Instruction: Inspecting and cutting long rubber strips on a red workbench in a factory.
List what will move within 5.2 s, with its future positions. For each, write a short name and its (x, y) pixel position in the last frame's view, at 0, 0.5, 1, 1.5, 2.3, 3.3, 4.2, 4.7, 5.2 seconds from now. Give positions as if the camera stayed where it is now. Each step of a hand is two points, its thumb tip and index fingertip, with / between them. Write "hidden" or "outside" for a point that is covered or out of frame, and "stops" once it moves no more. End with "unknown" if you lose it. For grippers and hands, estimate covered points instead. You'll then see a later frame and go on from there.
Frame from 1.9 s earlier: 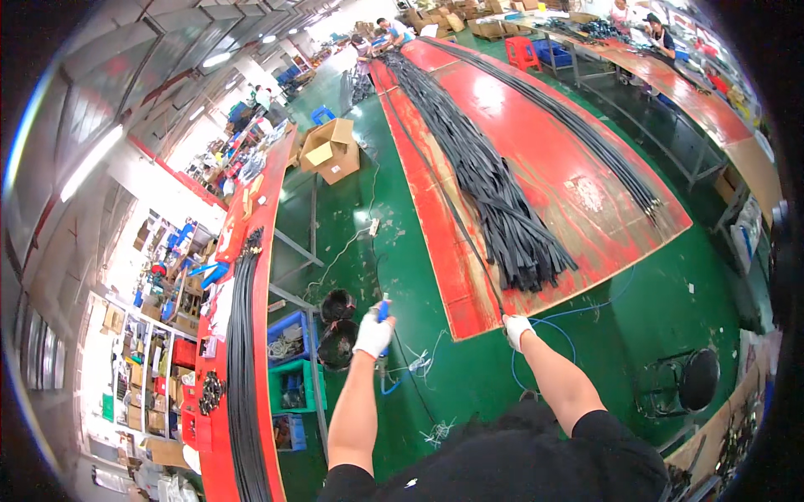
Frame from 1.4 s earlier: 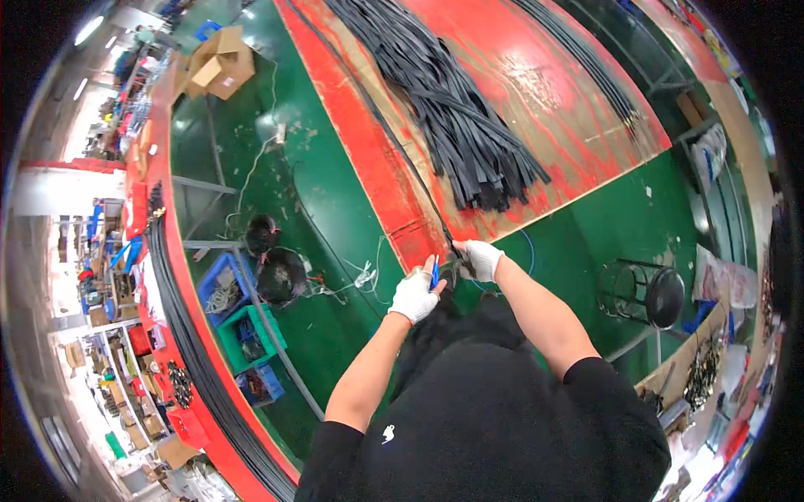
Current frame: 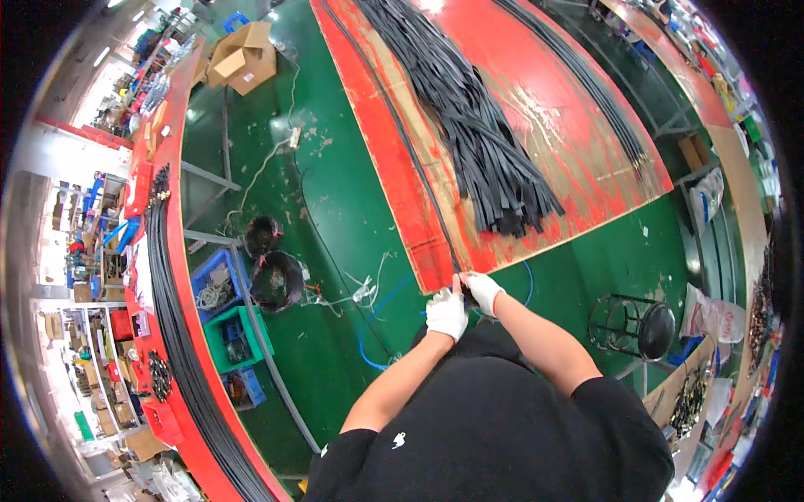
long black rubber sleeve strip: (402, 133) (393, 97) (391, 101) (387, 103) (378, 94) (383, 101) stops
left hand: (458, 307)/(453, 276) (460, 297)/(459, 271) (464, 293)/(457, 271) (457, 293)/(454, 272) stops

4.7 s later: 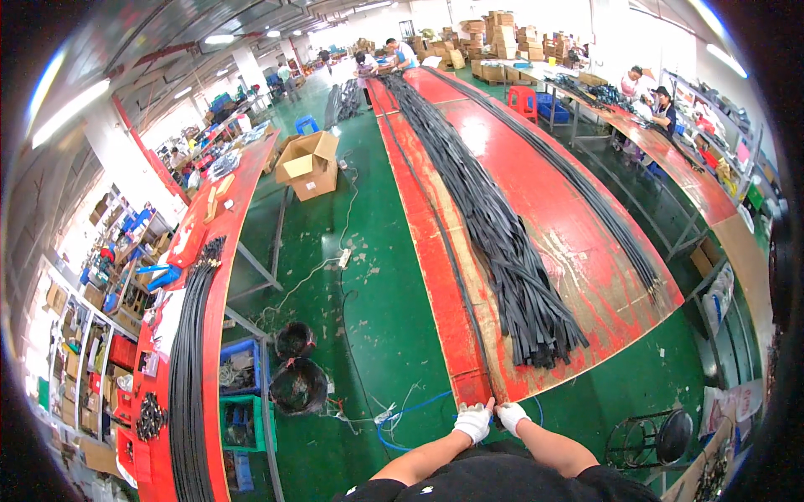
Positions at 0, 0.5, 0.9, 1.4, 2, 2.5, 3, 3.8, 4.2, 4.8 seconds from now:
right hand: (495, 407)/(494, 412) (496, 407)/(495, 411) (494, 407)/(494, 412) (493, 408)/(492, 413) (498, 407)/(497, 414) (495, 408)/(494, 414) (495, 408)/(493, 412) (503, 418)/(498, 422) (499, 418)/(500, 423) (511, 416)/(500, 422)

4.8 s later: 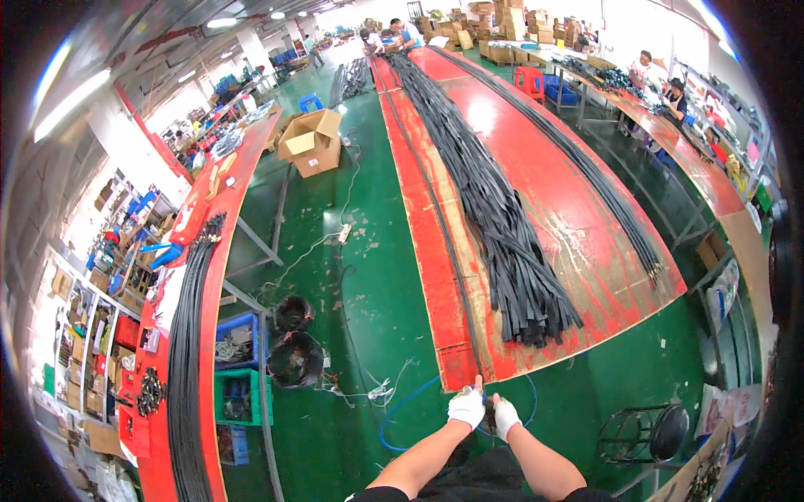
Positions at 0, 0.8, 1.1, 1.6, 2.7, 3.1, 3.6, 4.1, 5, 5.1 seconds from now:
right hand: (495, 394)/(484, 400) (487, 408)/(479, 414) (484, 399)/(479, 401) (487, 411)/(485, 411) (485, 404)/(481, 407) (485, 407)/(481, 410) (484, 403)/(481, 404) (481, 397)/(479, 396) (487, 398)/(484, 397) (488, 398)/(485, 398)

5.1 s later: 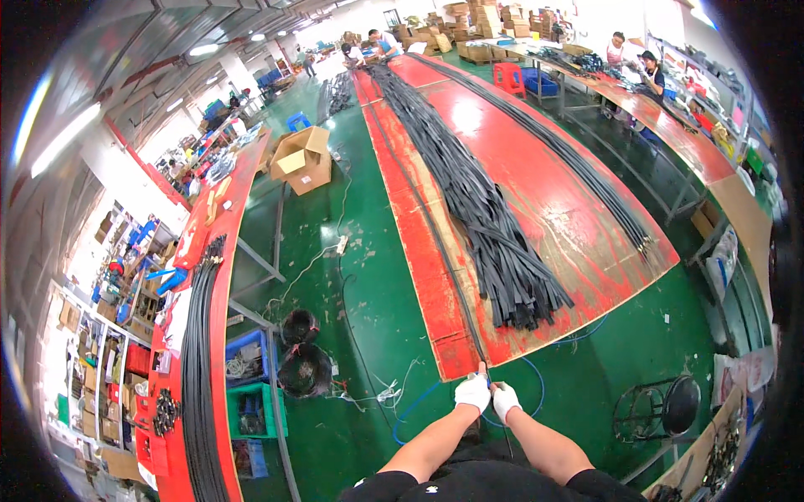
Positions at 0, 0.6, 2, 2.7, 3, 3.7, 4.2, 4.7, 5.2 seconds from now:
blue air blow gun with hose: (487, 383) (488, 386) (494, 400) (494, 402) (491, 405) stops
thin dark pull wire: (509, 444) (509, 446) (514, 467) (511, 468) (509, 469) (511, 471) (507, 472) (507, 471) (500, 471)
left hand: (485, 384)/(480, 363) (485, 391)/(481, 366) (490, 403)/(484, 379) (487, 406)/(484, 381) (484, 408)/(482, 384) stops
right hand: (490, 385)/(488, 386) (496, 401)/(493, 401) (498, 411)/(495, 410) (499, 423)/(497, 421) (498, 431)/(496, 430) (497, 419)/(494, 418) (494, 423)/(489, 424) stops

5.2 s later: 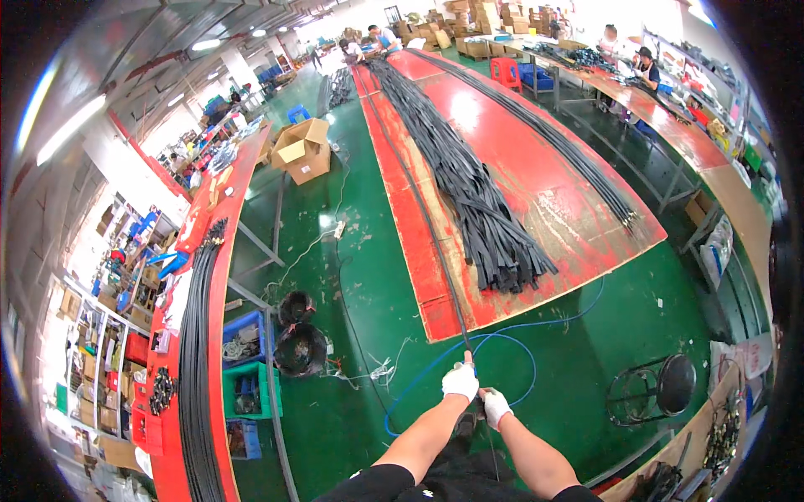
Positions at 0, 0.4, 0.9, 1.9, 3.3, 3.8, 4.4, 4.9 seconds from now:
long black rubber sleeve strip: (423, 201) (425, 199) (419, 203) (419, 205) (428, 213) (436, 221) (437, 241) (441, 247)
blue air blow gun with hose: (474, 371) (476, 369) (473, 371) (474, 372) (474, 372) (467, 356) (464, 351) (461, 353)
left hand: (470, 374)/(466, 351) (475, 373)/(469, 351) (475, 375)/(465, 353) (474, 374)/(466, 352) (473, 375)/(466, 352) (467, 365)/(461, 350) (462, 366)/(453, 332) (458, 367)/(454, 337)
right hand: (479, 389)/(476, 390) (482, 381)/(478, 382) (477, 376)/(473, 379) (478, 376)/(473, 378) (472, 354)/(465, 358) (470, 341)/(464, 346) (467, 345)/(463, 345) (468, 347)/(471, 332)

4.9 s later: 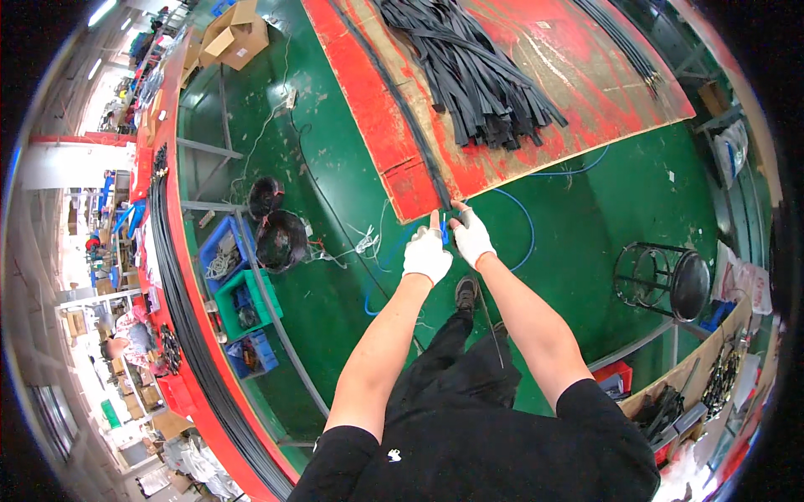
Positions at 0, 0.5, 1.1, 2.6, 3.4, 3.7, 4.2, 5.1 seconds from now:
long black rubber sleeve strip: (397, 95) (401, 104) (393, 93) (372, 59) (381, 72) (370, 71) (382, 83) (383, 85)
blue air blow gun with hose: (443, 232) (450, 233) (451, 230) (457, 231) (454, 229) (458, 238) (451, 233) (464, 240)
thin dark pull wire: (490, 321) (489, 322) (490, 324) (499, 337) (501, 359) (502, 353) (486, 323) (487, 307)
left hand: (442, 251)/(432, 211) (450, 246)/(433, 207) (448, 233)/(437, 204) (449, 234)/(440, 206) (447, 232)/(437, 204) (449, 240)/(442, 216) (444, 236)/(435, 207) (455, 244)/(447, 217)
right hand: (452, 221)/(454, 200) (453, 220)/(449, 201) (454, 226)/(448, 220) (508, 357)/(501, 364) (511, 394)/(506, 400) (512, 361)/(501, 363) (491, 334)/(483, 336) (490, 318)/(485, 324)

